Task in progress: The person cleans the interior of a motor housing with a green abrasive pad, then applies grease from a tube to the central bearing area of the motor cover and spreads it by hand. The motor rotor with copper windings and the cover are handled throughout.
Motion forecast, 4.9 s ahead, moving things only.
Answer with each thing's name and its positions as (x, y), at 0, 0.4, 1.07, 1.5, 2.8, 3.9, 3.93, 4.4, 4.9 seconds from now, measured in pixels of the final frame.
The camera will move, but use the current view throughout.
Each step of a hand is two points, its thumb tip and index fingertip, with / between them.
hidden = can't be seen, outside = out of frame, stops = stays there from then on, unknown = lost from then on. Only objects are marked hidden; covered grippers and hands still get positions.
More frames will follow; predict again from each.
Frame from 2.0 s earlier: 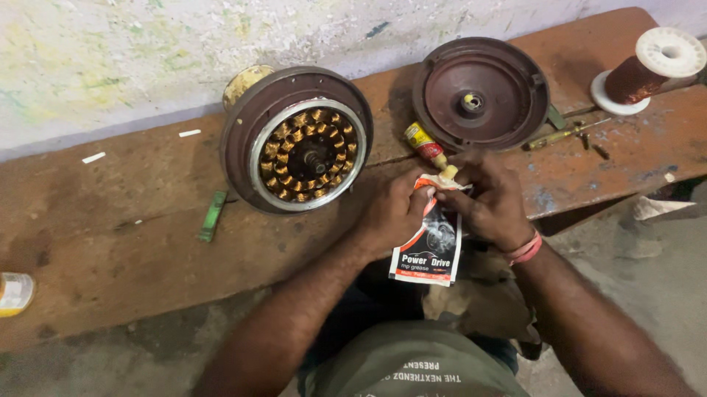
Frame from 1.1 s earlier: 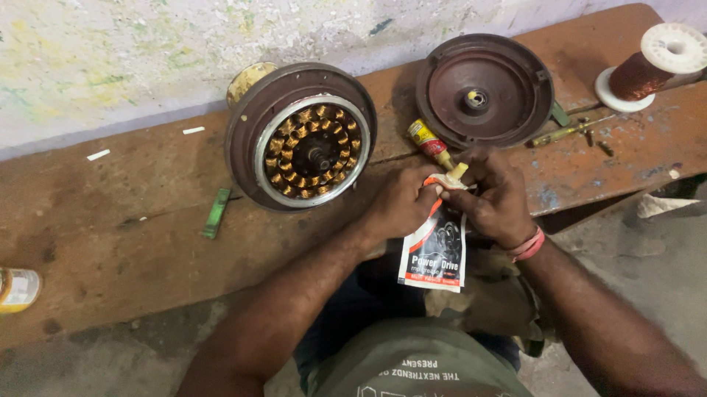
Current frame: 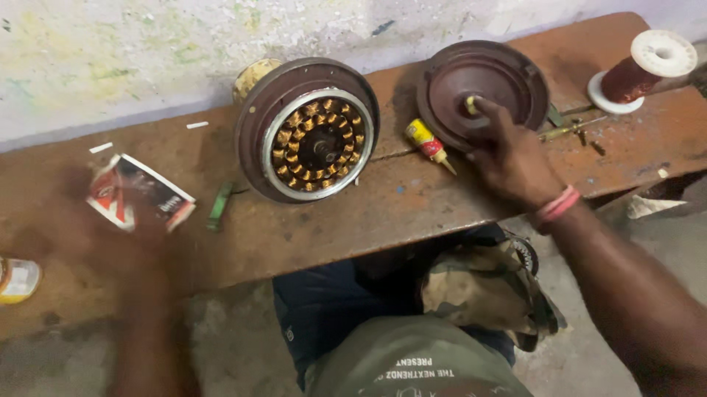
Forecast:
round maroon motor cover: (482, 99) (494, 109) (509, 107) (498, 115) (453, 150) (439, 140) (436, 139) (446, 143) (446, 149)
small yellow oil bottle with red label: (428, 142) (428, 142) (465, 151) (222, 185) (180, 144) stops
left hand: (178, 197)/(140, 184) (435, 162)/(438, 130) (442, 151)/(444, 139) (235, 189)/(212, 186) (181, 208)/(168, 193) (447, 212)/(437, 187) (450, 212)/(439, 187) (442, 215)/(430, 193) (442, 220)/(433, 192)
right hand: (475, 153)/(482, 98) (498, 170)/(520, 114) (519, 157)/(559, 111) (499, 167)/(517, 127) (454, 184)/(449, 141) (468, 147)/(454, 130) (463, 152)/(449, 132) (449, 200)/(442, 142) (447, 174)/(442, 134)

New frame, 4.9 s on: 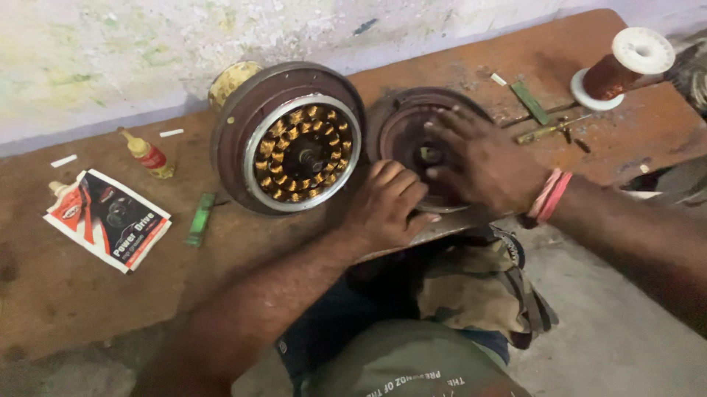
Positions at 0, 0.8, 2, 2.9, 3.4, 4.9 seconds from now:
round maroon motor cover: (433, 149) (429, 145) (438, 147) (442, 142) (445, 142) (446, 135)
left hand: (432, 222)/(422, 194) (431, 215)/(419, 188) (434, 217)/(422, 191) (431, 213)/(426, 183) (448, 216)/(439, 188) (429, 206)/(429, 176)
right hand: (434, 175)/(427, 133) (439, 188)/(420, 149) (451, 200)/(432, 184) (445, 188)/(431, 145) (461, 170)/(442, 137) (446, 183)/(436, 143)

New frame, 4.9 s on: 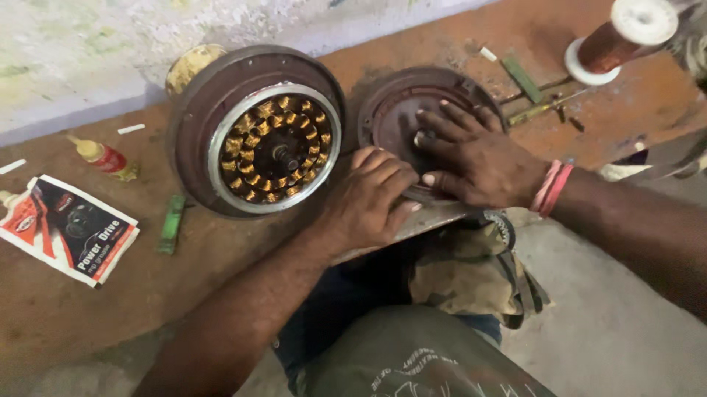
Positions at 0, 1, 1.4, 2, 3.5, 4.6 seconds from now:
black, white and orange grease pouch: (70, 229) (70, 229) (70, 229) (70, 229) (70, 229) (260, 243)
left hand: (415, 210)/(414, 177) (420, 218)/(410, 188) (419, 220)/(411, 186) (419, 217)/(413, 181) (53, 192)/outside (218, 266)/(201, 210)
right hand: (433, 183)/(421, 139) (432, 178)/(417, 149) (447, 162)/(433, 123) (433, 190)/(423, 137) (522, 154)/(523, 97) (467, 196)/(463, 114)

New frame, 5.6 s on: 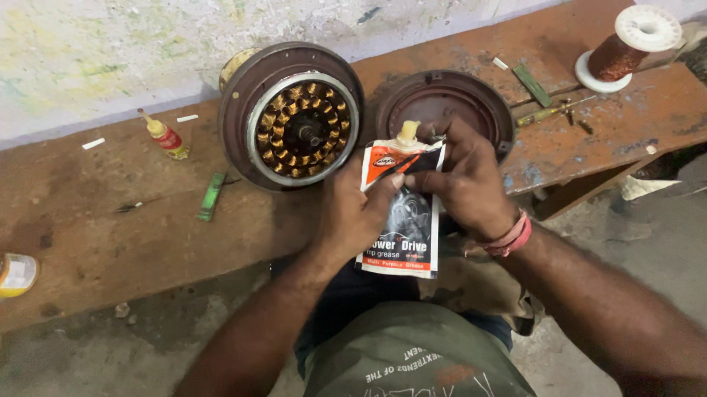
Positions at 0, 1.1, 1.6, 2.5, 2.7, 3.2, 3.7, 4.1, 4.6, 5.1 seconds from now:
black, white and orange grease pouch: (401, 207) (403, 223) (404, 233) (414, 247) (407, 245) (416, 245) (411, 248) (286, 258) (74, 181) hidden
left hand: (397, 176)/(397, 164) (395, 174)/(402, 167) (399, 188)/(407, 186) (398, 193)/(412, 196) (393, 180)/(412, 195) (404, 167)/(416, 180) (401, 170)/(414, 177) (243, 205)/(265, 202) (64, 205)/(59, 207) unknown
right hand: (410, 181)/(418, 136) (418, 181)/(427, 135) (421, 190)/(430, 135) (413, 195)/(422, 154) (416, 195)/(427, 165) (421, 187)/(431, 153) (420, 194)/(424, 171) (470, 141)/(463, 107) (437, 166)/(440, 123) (457, 154)/(449, 118)

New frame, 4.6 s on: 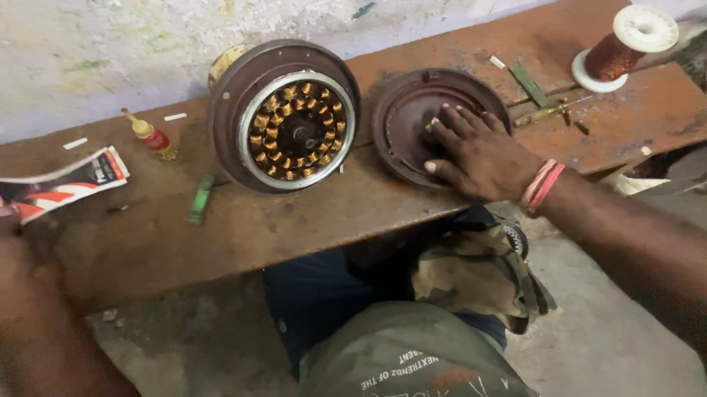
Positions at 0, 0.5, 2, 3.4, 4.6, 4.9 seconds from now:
black, white and orange grease pouch: (57, 187) hidden (82, 187) stops
right hand: (433, 167)/(435, 123) (453, 155)/(444, 118) (451, 177)/(436, 124) (447, 167)/(430, 131) (476, 135)/(454, 115) (466, 146)/(446, 116)

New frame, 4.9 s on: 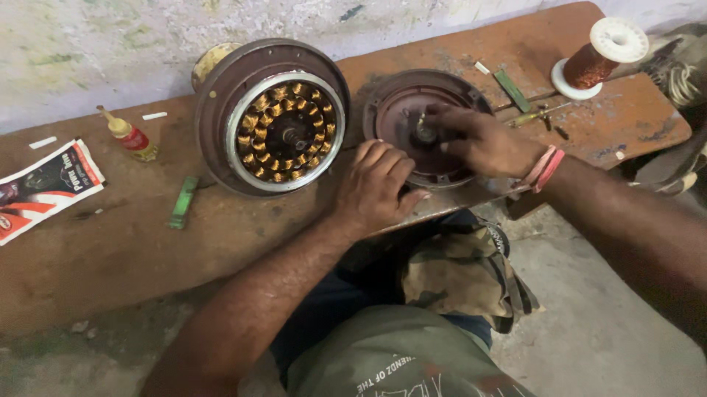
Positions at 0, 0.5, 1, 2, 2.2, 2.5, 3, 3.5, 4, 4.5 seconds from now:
right hand: (447, 150)/(427, 121) (437, 162)/(420, 127) (444, 155)/(423, 134) (437, 182)/(425, 154) (451, 143)/(431, 104) (434, 168)/(419, 128) (445, 157)/(424, 130) (441, 161)/(421, 124) (456, 138)/(439, 113) (441, 161)/(424, 127)

